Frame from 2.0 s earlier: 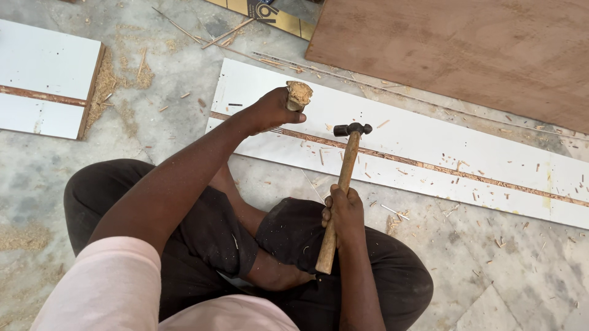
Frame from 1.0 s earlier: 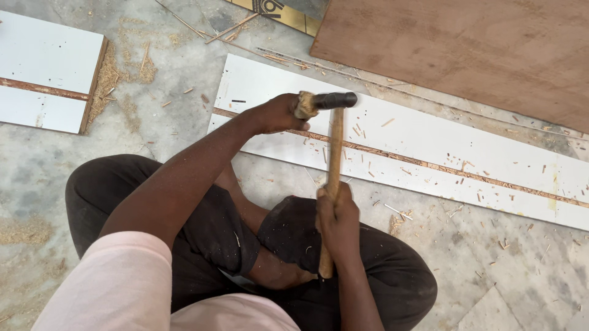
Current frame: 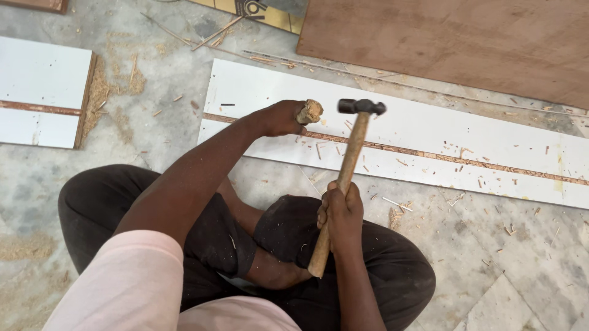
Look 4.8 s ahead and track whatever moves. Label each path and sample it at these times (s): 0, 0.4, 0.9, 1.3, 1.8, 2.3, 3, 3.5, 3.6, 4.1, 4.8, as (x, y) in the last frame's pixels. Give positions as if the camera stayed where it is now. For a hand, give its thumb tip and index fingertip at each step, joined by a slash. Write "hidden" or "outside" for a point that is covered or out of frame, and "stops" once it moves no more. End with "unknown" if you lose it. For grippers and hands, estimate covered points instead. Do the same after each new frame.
ball-peen hammer with wooden handle: (346, 175) (343, 179) (352, 186) (338, 179) (336, 178) (334, 178) (335, 177) (392, 155) (526, 177) (507, 151) (338, 177)
green chisel with wooden handle: (302, 117) (307, 119) (184, 91) (282, 97) (292, 105) (299, 110) (297, 111) (299, 111) (299, 110) (299, 113) (297, 115)
left hand: (305, 133)/(308, 117) (304, 136)/(310, 116) (212, 105)/(218, 90) (301, 106)/(292, 97) (310, 117)/(305, 103) (311, 128)/(306, 116) (302, 128)/(302, 118) stops
right hand: (331, 184)/(330, 191) (326, 191)/(325, 195) (339, 186)/(338, 194) (327, 182)/(326, 190) (325, 182)/(324, 190) (323, 183)/(323, 192) (319, 199)/(322, 205) (361, 198)/(367, 199) (399, 209)/(401, 205) (405, 200)/(403, 205) (327, 193)/(329, 202)

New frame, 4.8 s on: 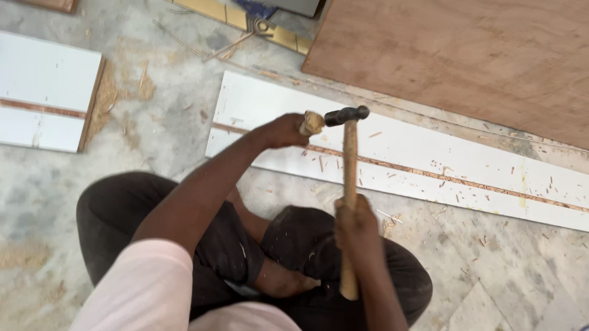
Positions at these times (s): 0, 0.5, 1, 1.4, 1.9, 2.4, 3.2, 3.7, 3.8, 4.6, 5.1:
ball-peen hammer with wooden handle: (350, 188) (361, 192) (355, 202) (351, 199) (351, 199) (382, 186) (348, 194) (345, 203) (347, 204) (347, 201) (351, 200)
green chisel with wooden handle: (304, 129) (315, 133) (304, 112) (306, 120) (302, 122) (306, 126) (318, 135) (311, 137) (302, 138) (311, 123) (328, 135)
left hand: (307, 143)/(308, 133) (312, 148)/(316, 138) (304, 128)/(306, 117) (316, 136)/(309, 126) (313, 137)/(305, 129) (311, 141)/(310, 131) (315, 152)/(322, 139) (308, 151)/(313, 134) (294, 147)/(298, 135) (321, 138)/(315, 126) (332, 152)/(330, 137)
right hand: (340, 203)/(341, 212) (347, 207)/(344, 211) (345, 204)/(343, 212) (339, 203)/(336, 211) (340, 203)/(337, 211) (357, 208)/(354, 213) (334, 204)/(333, 209) (337, 208)/(335, 212) (337, 206)/(335, 214) (338, 202)/(337, 210) (342, 201)/(339, 209)

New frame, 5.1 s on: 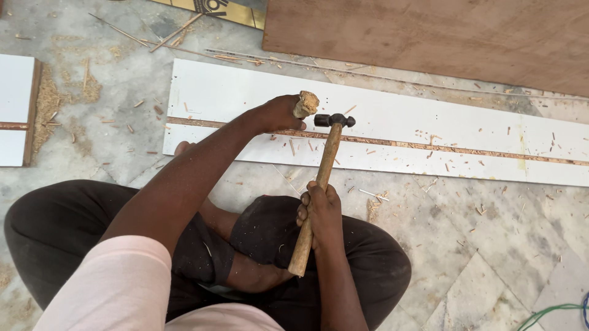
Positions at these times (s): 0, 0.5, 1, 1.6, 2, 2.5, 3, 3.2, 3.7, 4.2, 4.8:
ball-peen hammer with wooden handle: (322, 179) (329, 181) (364, 174) (329, 199) (335, 194) (343, 190) (343, 186) (352, 183) (327, 187) (334, 184) (351, 182)
green chisel with wooden handle: (299, 111) (303, 116) (304, 123) (305, 126) (303, 131) (285, 105) (298, 120) (299, 126) (297, 124) (291, 125) (287, 114)
left hand: (304, 129)/(302, 113) (308, 133)/(308, 113) (304, 142)/(311, 122) (302, 144)/(311, 124) (291, 149)/(301, 129) (286, 122)/(290, 105) (296, 138)/(304, 119) (294, 142)/(306, 125) (294, 138)/(303, 122) (289, 139)/(299, 120) (284, 133)/(290, 118)
right hand: (312, 182)/(310, 190) (318, 183)/(315, 190) (339, 190)/(333, 194) (333, 197)/(326, 203) (339, 193)/(334, 200) (334, 189)/(331, 196) (331, 190)/(329, 196) (332, 191)/(328, 197) (324, 191)/(321, 198) (322, 190)/(320, 193) (334, 187)/(332, 192)

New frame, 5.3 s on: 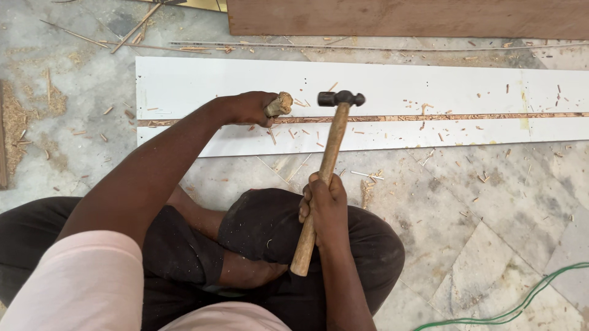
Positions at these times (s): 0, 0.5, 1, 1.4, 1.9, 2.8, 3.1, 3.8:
ball-peen hammer with wooden handle: (327, 168) (330, 167) (321, 169) (338, 170) (341, 167) (308, 176) (298, 175) (292, 172)
green chisel with wooden handle: (272, 109) (275, 110) (258, 109) (272, 112) (272, 111) (155, 79) (186, 93) (80, 105)
left hand: (269, 128)/(277, 113) (270, 130)/(279, 117) (255, 127)/(262, 112) (268, 133)/(275, 121) (268, 133)/(275, 121) (168, 93)/(167, 83) (216, 110)/(215, 104) (138, 115)/(129, 103)
right hand: (314, 177)/(312, 181) (317, 179)/(314, 181) (309, 186)/(306, 188) (326, 180)/(323, 183) (313, 185)/(312, 189) (301, 179)/(301, 185) (297, 178)/(298, 183) (299, 173)/(300, 177)

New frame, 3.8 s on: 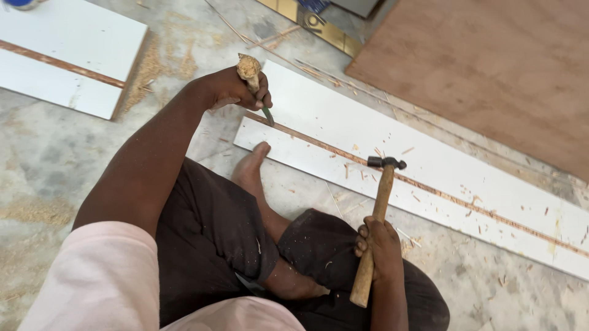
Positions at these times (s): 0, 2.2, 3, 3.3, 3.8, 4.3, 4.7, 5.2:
ball-peen hammer with wooden handle: (378, 218) (417, 233) (403, 217) (406, 223) stops
green chisel with wooden handle: (257, 94) (161, 148) stops
long aluminium channel strip: hidden hidden (149, 105) (172, 91) (179, 101) (178, 95) (155, 77) (156, 88)
left hand: (257, 109)/(257, 97) (93, 99)/(94, 101) (209, 120)/(220, 109) (214, 118)/(225, 94) (229, 134)/(236, 125) (231, 129)/(237, 121) (190, 105)/(197, 93) (206, 117)/(213, 108)
right hand: (370, 218)/(366, 221) (430, 254)/(439, 249) (379, 219)/(383, 212) (408, 236)/(412, 228) (371, 217)/(374, 210) (324, 164)/(329, 151) (305, 152)/(308, 141) (306, 154)/(308, 142)

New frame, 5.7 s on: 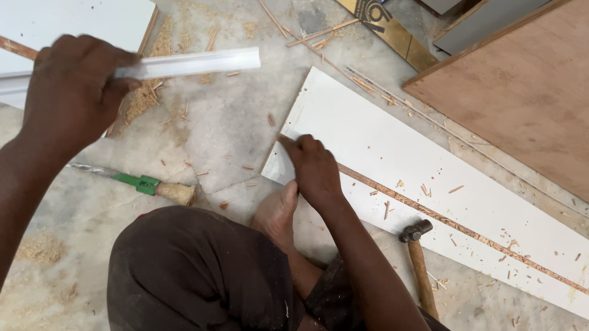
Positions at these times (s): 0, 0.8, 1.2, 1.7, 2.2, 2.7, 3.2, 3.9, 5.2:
long aluminium channel strip: (97, 74) (153, 68) (151, 61) (163, 65) (158, 64) (145, 60) (144, 66) (136, 66) (154, 75)
left hand: (134, 82)/(128, 69) (239, 121)/(247, 108) (243, 115)/(257, 102) (256, 109)/(258, 110) (257, 108)/(259, 103) (230, 88)/(225, 88) (226, 97)/(222, 97) (215, 101)/(213, 102) (227, 111)/(222, 112)
right hand: (300, 161)/(288, 141) (311, 156)/(316, 143) (321, 145)/(322, 143) (318, 143)/(322, 144) (320, 143)/(320, 141) (310, 142)/(312, 131) (311, 161)/(318, 141) (306, 167)/(314, 147) (307, 170)/(315, 150)

